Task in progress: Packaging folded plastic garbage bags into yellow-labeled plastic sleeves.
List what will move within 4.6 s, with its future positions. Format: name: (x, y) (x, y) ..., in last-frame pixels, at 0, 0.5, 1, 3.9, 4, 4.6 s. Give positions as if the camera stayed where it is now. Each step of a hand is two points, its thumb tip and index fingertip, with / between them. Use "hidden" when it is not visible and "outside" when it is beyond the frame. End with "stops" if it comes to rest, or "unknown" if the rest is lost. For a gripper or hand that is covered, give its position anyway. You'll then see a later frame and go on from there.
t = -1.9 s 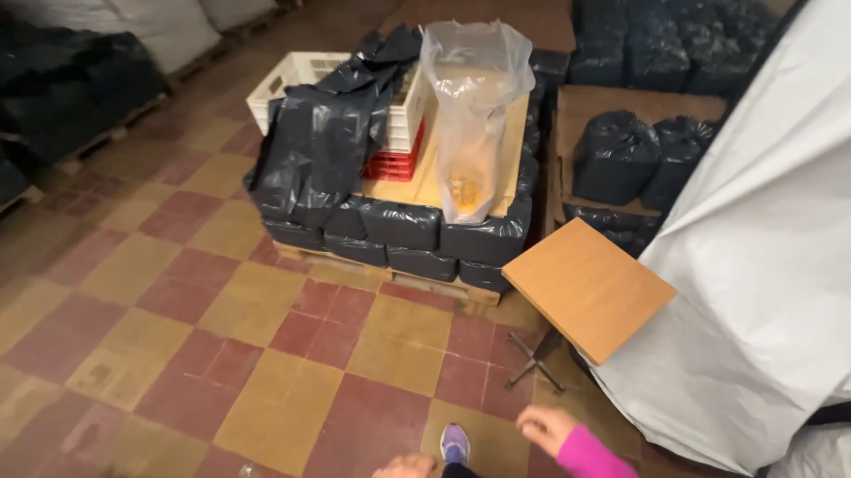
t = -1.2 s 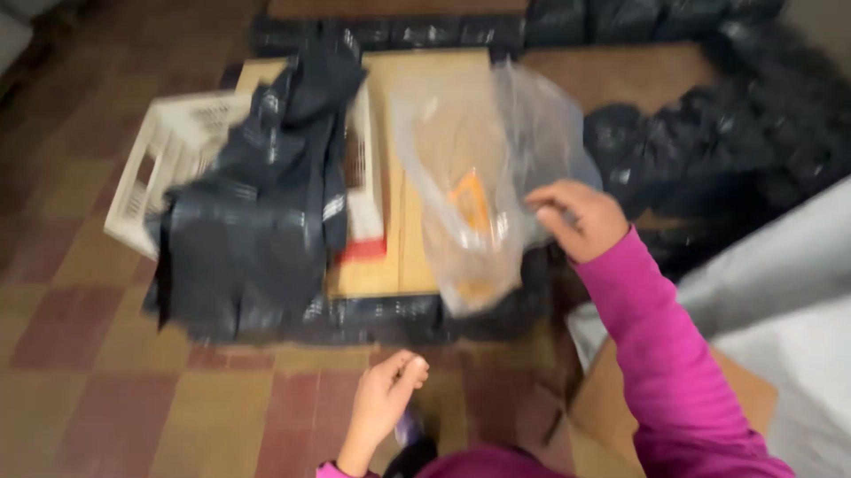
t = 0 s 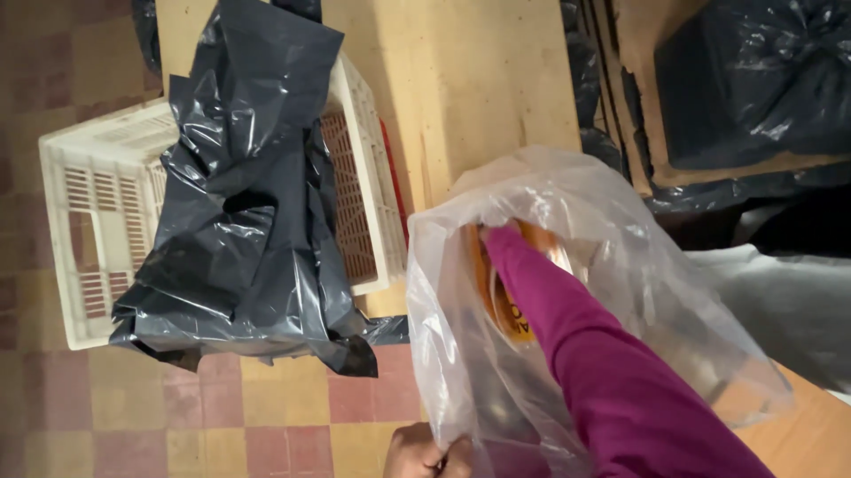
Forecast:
large translucent plastic bag: (558, 312) (557, 345) (622, 295) outside outside hidden
stack of yellow-labeled plastic sleeves: (519, 283) (535, 306) outside outside outside outside
left hand: (463, 444)/(464, 443) (458, 414)/(453, 425) (494, 343)/(483, 363) outside outside outside
right hand: (480, 239)/(495, 238) (485, 229)/(493, 216) (670, 253)/(661, 245) unknown

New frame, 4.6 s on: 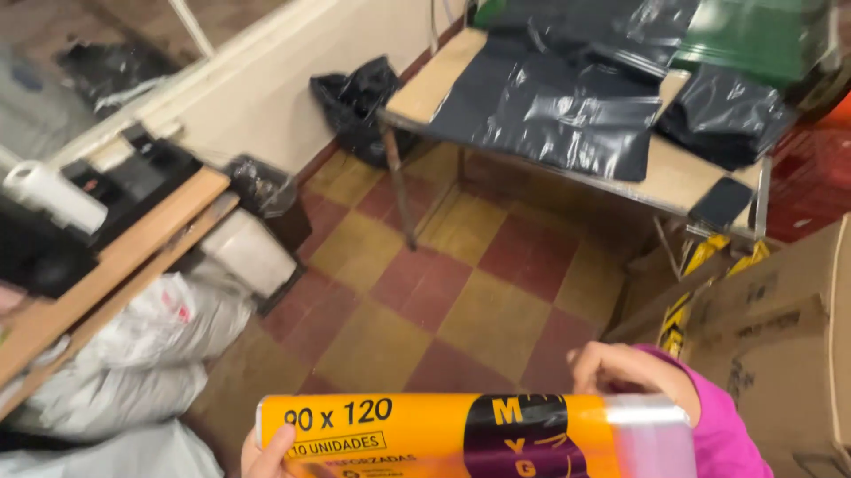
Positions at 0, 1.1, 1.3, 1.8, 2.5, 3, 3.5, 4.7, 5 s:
stack of yellow-labeled plastic sleeves: (472, 436) (570, 34) (552, 97) (552, 113) (536, 120) (546, 101) (556, 106) stops
clear plastic wrapper: hidden hidden hidden (552, 113) (536, 120) (546, 101) (556, 106) (563, 100) (557, 103)
left hand: (289, 431)/(299, 403) (488, 29)/(485, 11) (506, 81)/(498, 61) (595, 133)/(604, 113) (598, 136)/(597, 116) (592, 122)/(594, 101) (590, 132)/(595, 114) (617, 133)/(608, 118) (610, 123)/(605, 119)
right hand: (611, 418)/(596, 404) (666, 68)/(677, 46) (631, 126)/(629, 115) (609, 129)/(609, 109) (590, 144)/(597, 147) (600, 120)/(600, 119) (598, 139)/(611, 128) (632, 126)/(636, 119) (612, 145)/(619, 136)

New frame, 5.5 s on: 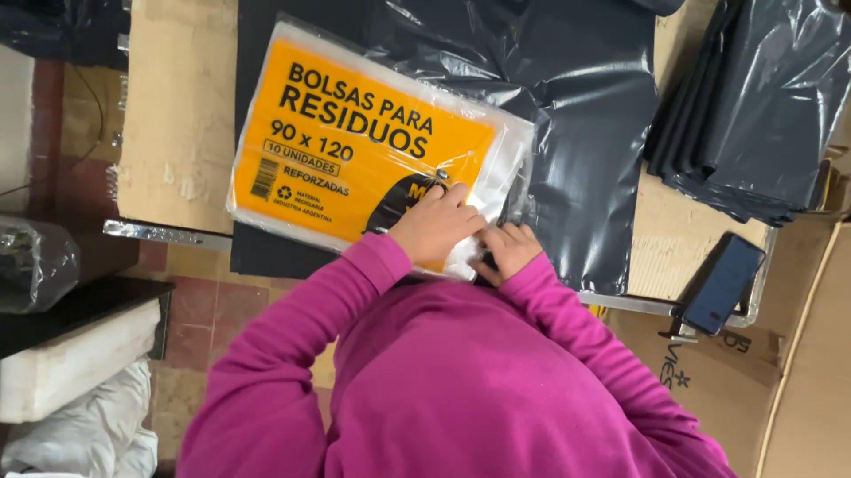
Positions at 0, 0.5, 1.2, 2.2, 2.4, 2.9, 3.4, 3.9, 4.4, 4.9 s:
stack of yellow-labeled plastic sleeves: (376, 150) (381, 143) (388, 151) (402, 172) (395, 175) (461, 145) (450, 141) (213, 191) hidden hidden
clear plastic wrapper: (382, 150) (384, 143) (395, 151) (403, 171) (399, 172) (225, 146) outside (58, 398) outside outside
left hand: (459, 229)/(478, 221) (476, 224)/(475, 223) (435, 194)/(421, 193) (288, 154)/(262, 137) (258, 146)/(258, 147) (61, 160)/(81, 157) outside outside outside outside
right hand: (476, 263)/(482, 238) (483, 243)/(487, 236) (516, 249)/(517, 237) (505, 223)/(516, 207) (499, 207)/(504, 201) (574, 161)/(574, 146) (516, 156)/(558, 123) (42, 401)/outside outside outside

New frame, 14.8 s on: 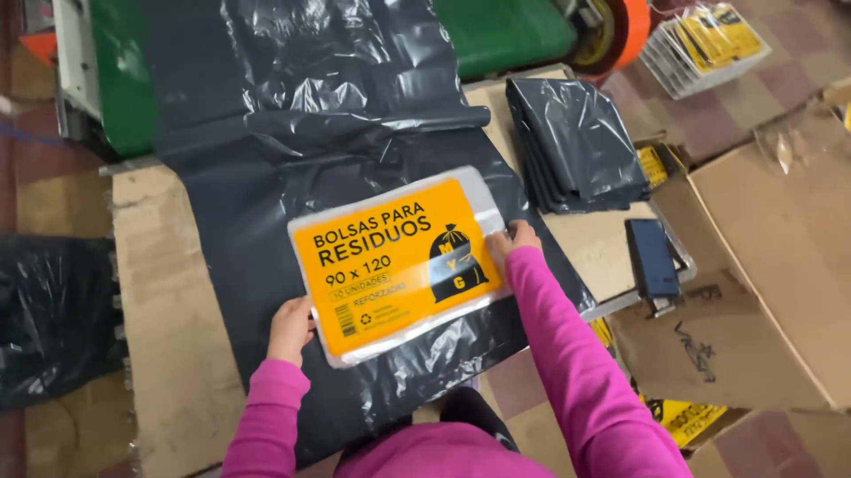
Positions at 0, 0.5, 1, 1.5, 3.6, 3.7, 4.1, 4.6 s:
stack of yellow-labeled plastic sleeves: (399, 266) (395, 271) (391, 287) (477, 180) (519, 169) stops
large flat black garbage bag: (339, 153) (339, 153) (339, 153) (339, 153) (298, 356) (291, 361) (280, 230) (302, 244)
left hand: (311, 296)/(315, 301) (334, 336)/(329, 327) (341, 368)/(331, 351) (350, 262)/(353, 244) outside outside (53, 328)/(31, 316) (124, 422)/(117, 433)
right hand: (494, 233)/(512, 224) (477, 235)/(492, 220) (462, 229)/(452, 233) (585, 205)/(567, 180) unknown

